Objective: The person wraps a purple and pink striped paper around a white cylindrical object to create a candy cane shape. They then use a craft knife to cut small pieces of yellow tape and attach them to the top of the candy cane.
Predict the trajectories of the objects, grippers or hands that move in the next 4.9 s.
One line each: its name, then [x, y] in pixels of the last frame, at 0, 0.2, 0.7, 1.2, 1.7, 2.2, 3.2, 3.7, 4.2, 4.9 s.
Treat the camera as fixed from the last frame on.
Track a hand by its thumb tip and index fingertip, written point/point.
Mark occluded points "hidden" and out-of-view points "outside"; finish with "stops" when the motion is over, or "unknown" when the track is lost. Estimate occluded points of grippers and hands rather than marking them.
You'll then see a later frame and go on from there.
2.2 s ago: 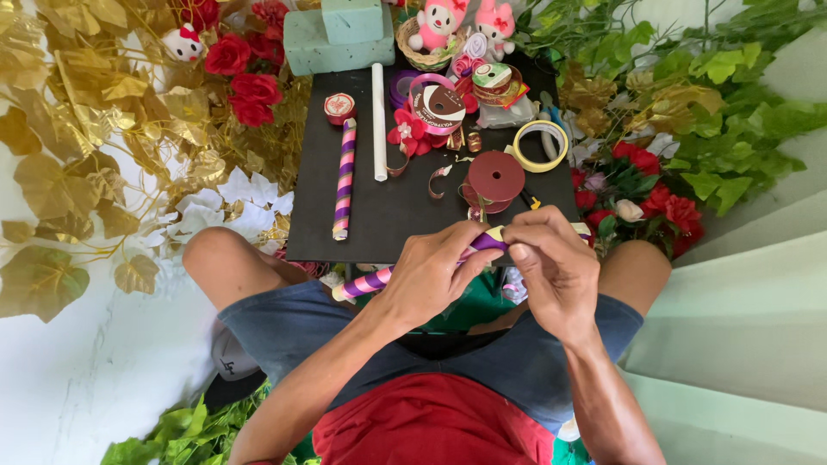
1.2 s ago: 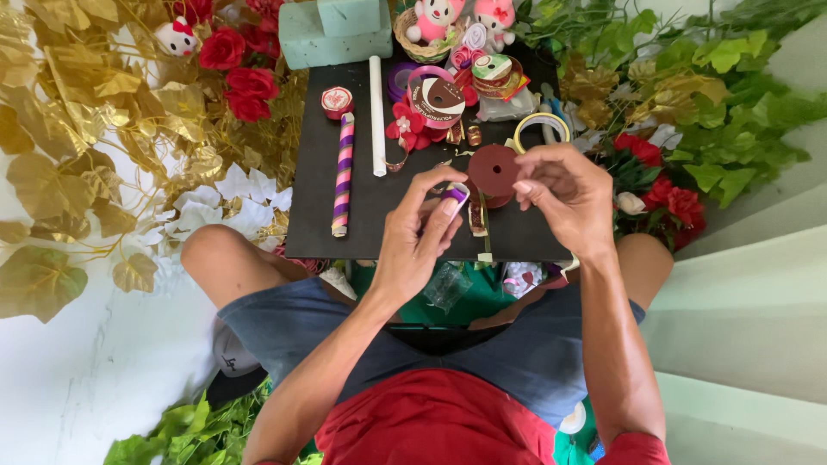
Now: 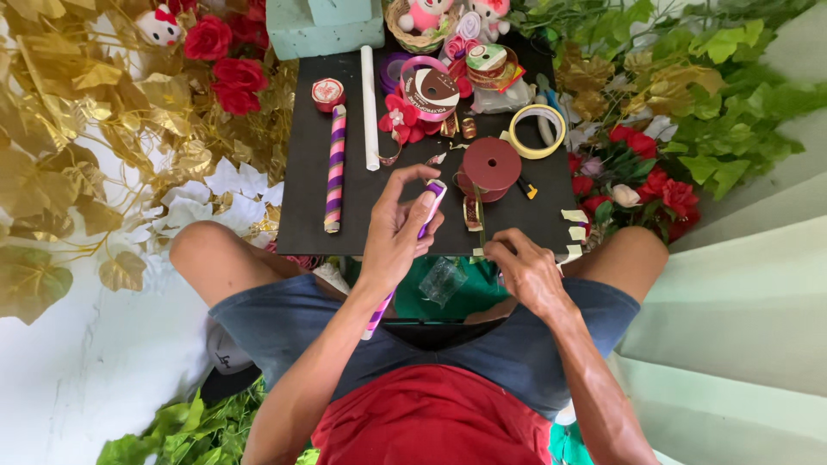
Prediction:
purple and pink striped stick: [403, 258] [406, 261] [431, 252] [426, 265] [427, 267] [434, 266] [443, 282] [444, 286] [442, 287] [450, 308]
small piece of yellow tape: [478, 252] [488, 245] [481, 225] [485, 226] [487, 228] [487, 225] hidden hidden hidden hidden
left hand: [432, 193]/[438, 174] [438, 199]/[443, 182] [468, 218]/[473, 194] [477, 229]/[481, 214] [481, 236]/[483, 222] [479, 231]/[486, 218] [478, 230]/[495, 234] [483, 234]/[498, 241] [480, 233]/[495, 243] [491, 249]/[495, 275]
right hand: [493, 251]/[485, 253] [501, 247]/[493, 248] [480, 241]/[489, 229] [487, 227]/[504, 217] [488, 228]/[504, 219] [486, 224]/[495, 215] [493, 224]/[493, 230] [497, 225]/[496, 234] [491, 225]/[496, 231] [500, 256]/[511, 242]

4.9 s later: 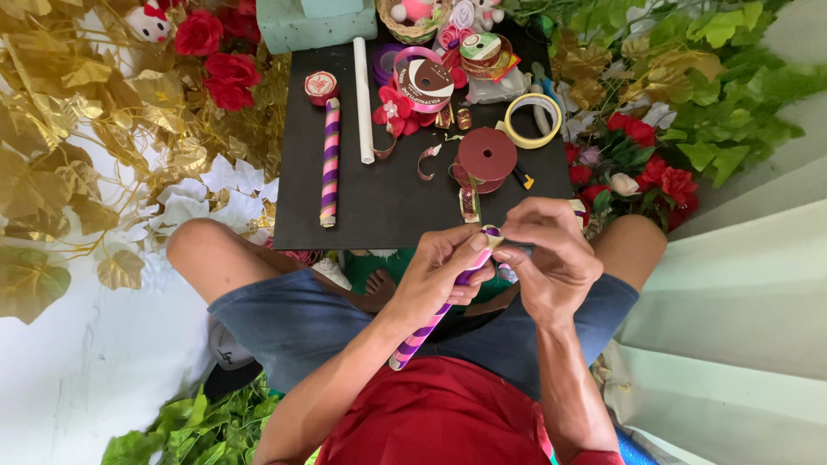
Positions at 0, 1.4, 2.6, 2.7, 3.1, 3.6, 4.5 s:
purple and pink striped stick: [446, 298] [431, 259] [378, 182] [376, 183] [375, 194] [386, 208] [392, 217]
left hand: [486, 238]/[491, 263] [424, 168]/[472, 191] [334, 140]/[340, 122] [333, 140]/[338, 123] [330, 150]/[330, 144] [356, 181]/[343, 169] [357, 182]/[352, 169]
right hand: [495, 244]/[506, 231] [493, 216]/[456, 195] [486, 243]/[435, 255] [477, 245]/[437, 255] [485, 248]/[442, 256] [462, 265]/[452, 250] [471, 274]/[454, 254]

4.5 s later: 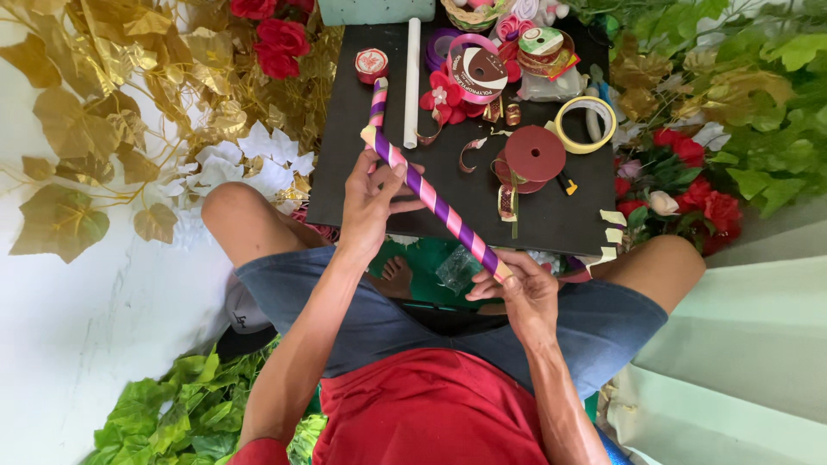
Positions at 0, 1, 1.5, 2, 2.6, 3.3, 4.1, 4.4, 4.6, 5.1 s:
purple and pink striped stick: [437, 205] [467, 252] [434, 160] [440, 171] stops
maroon spool of thin green ribbon: [534, 156] [534, 156] [534, 156] [534, 156] [534, 156] [534, 156] [534, 156] [534, 156] [534, 156] [533, 176]
red and gold ribbon scrap: [508, 203] [508, 203] [508, 203] [508, 203] [508, 203] [508, 203] [533, 165] [519, 114] [520, 132] [520, 132]
left hand: [405, 166]/[399, 152] [442, 278]/[457, 275] [421, 200]/[412, 193] [433, 204]/[420, 188] [444, 203]/[430, 180] [491, 266]/[492, 266] [471, 254]/[478, 251] [476, 256]/[481, 254] [466, 244]/[471, 244] [435, 240]/[445, 242]
right hand: [508, 273]/[490, 251] [550, 195]/[530, 201] [545, 202]/[536, 191] [511, 238]/[526, 228] [545, 223]/[547, 218] [517, 277]/[506, 266] [546, 151]/[547, 136] [540, 112]/[522, 71] [570, 139]/[551, 109] [510, 180]/[545, 140]

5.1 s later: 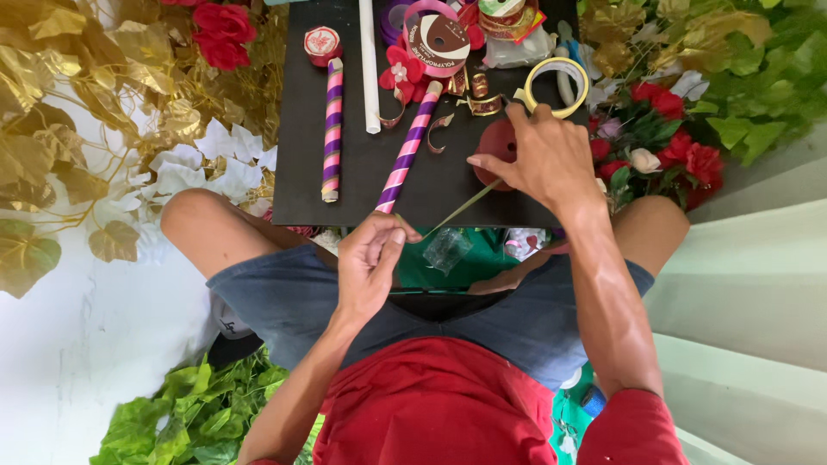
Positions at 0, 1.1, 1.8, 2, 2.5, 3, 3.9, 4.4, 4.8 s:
left hand: [401, 232]/[412, 233] [364, 204]/[375, 204] [388, 196]/[393, 195] [382, 196]/[385, 195] [398, 195]/[402, 195] [386, 201]/[391, 199] [401, 140]/[404, 139] [403, 152]/[389, 122] [435, 203]/[432, 177]
right hand: [476, 159]/[510, 111] [411, 229]/[402, 226] [440, 251]/[430, 249] [443, 237]/[427, 235] [560, 127]/[558, 121] [546, 123]/[549, 116] [600, 177]/[597, 172] [531, 104]/[533, 77] [534, 91]/[531, 80]

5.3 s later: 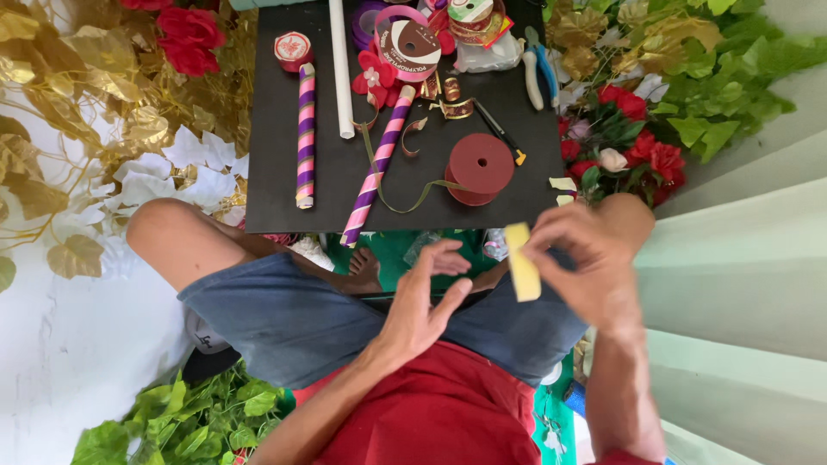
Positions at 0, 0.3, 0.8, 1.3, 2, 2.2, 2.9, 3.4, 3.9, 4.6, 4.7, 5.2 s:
roll of yellow tape: [522, 262] [466, 282] [453, 276] [454, 270] [455, 272] [455, 271] [455, 272] [456, 276] stops
black and yellow craft knife: [498, 130] [498, 130] [498, 130] [498, 130] [498, 130] [498, 130] [498, 130] [498, 130] [498, 130] [536, 104] [550, 113] [504, 233]
left hand: [468, 282]/[462, 243] [473, 298]/[466, 255] [460, 265]/[453, 248] [462, 260]/[457, 244] [464, 261]/[460, 246] [466, 261]/[461, 245] [464, 262]/[460, 246] [463, 264]/[459, 246] [459, 269]/[457, 254] stops
right hand: [521, 252]/[527, 244] [473, 270]/[474, 267] [455, 239]/[455, 238] [455, 230]/[456, 227] [455, 228]/[454, 226] [455, 226]/[454, 223] [476, 247]/[447, 231] [486, 248]/[454, 228] [502, 238]/[486, 223] [544, 123]/[540, 116] [562, 137]/[547, 107] [504, 223]/[507, 234]

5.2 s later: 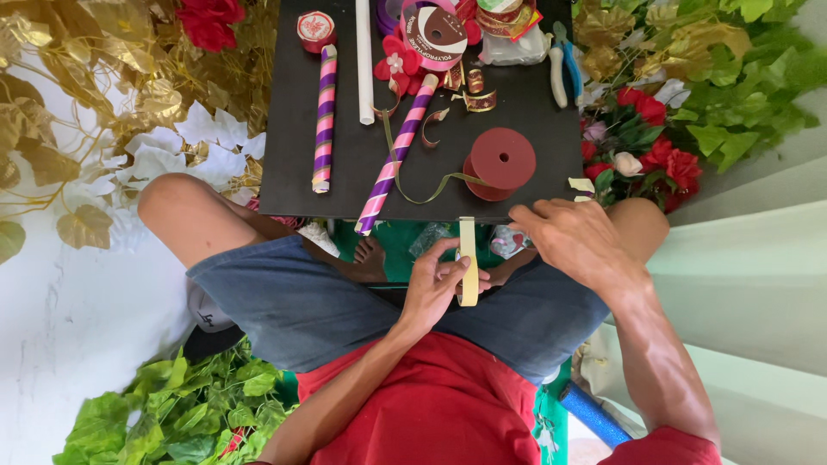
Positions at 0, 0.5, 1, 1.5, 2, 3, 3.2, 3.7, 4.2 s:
roll of yellow tape: [469, 270] [468, 271] [468, 271] [469, 271] [482, 278] [488, 271] stops
black and yellow craft knife: [523, 225] [520, 227] [521, 227] [509, 227] [547, 219] [522, 243] stops
left hand: [469, 260]/[470, 241] [468, 260]/[469, 242] [468, 260]/[469, 242] [469, 261]/[470, 241] [486, 270]/[488, 249] [488, 251]/[490, 234] [488, 250]/[487, 233] [489, 250]/[489, 234] [491, 255]/[493, 237]
right hand: [523, 215]/[525, 226] [526, 221]/[525, 231] [530, 221]/[522, 225] [520, 224]/[507, 219] [550, 227]/[548, 233] [501, 252]/[488, 226] [502, 249]/[489, 223] [500, 247]/[488, 222] [499, 254]/[485, 222]

